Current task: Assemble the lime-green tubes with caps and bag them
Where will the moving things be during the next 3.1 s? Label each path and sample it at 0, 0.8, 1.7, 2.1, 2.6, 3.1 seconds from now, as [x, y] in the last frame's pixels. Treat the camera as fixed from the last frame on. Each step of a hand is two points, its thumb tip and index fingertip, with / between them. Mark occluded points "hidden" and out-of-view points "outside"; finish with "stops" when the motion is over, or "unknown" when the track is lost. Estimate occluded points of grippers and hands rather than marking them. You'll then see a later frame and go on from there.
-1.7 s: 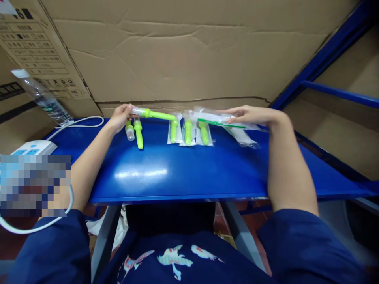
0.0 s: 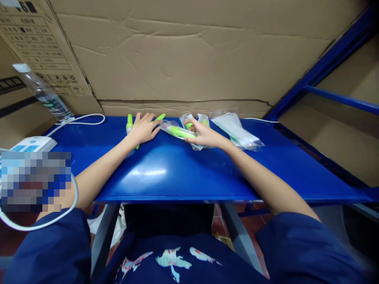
lime-green tube with clear cap: [179, 132] [182, 129] [169, 132] [176, 139] [162, 140] [150, 133]
clear plastic bag: [180, 133] [179, 129] [242, 127] [248, 133] stops
bagged lime-green tube: [189, 125] [189, 125] [189, 125] [192, 128] [191, 133] [186, 134]
left hand: [160, 127]/[163, 122] [158, 130]/[160, 126] [154, 114]/[157, 115] [160, 131]/[159, 130] [164, 133]/[168, 130] [181, 141]/[185, 134]
right hand: [186, 139]/[183, 125] [190, 137]/[184, 120] [229, 125]/[234, 117] [190, 132]/[193, 128] [192, 128]/[192, 123] [184, 127]/[187, 131]

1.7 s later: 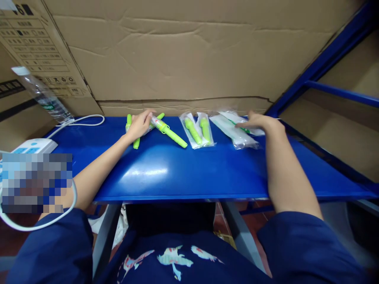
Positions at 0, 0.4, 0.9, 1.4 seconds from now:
lime-green tube with clear cap: [168, 132] [176, 138] [161, 140] [150, 133]
clear plastic bag: [242, 125] [248, 130] stops
bagged lime-green tube: [192, 130] [190, 127] [190, 132] [185, 133]
left hand: [153, 114]/[156, 115] [159, 130]/[158, 129] [163, 132]/[167, 129] [180, 140]/[184, 133]
right hand: [229, 123]/[234, 115] [190, 131]/[193, 126] [192, 127]/[191, 122] [183, 126]/[186, 130]

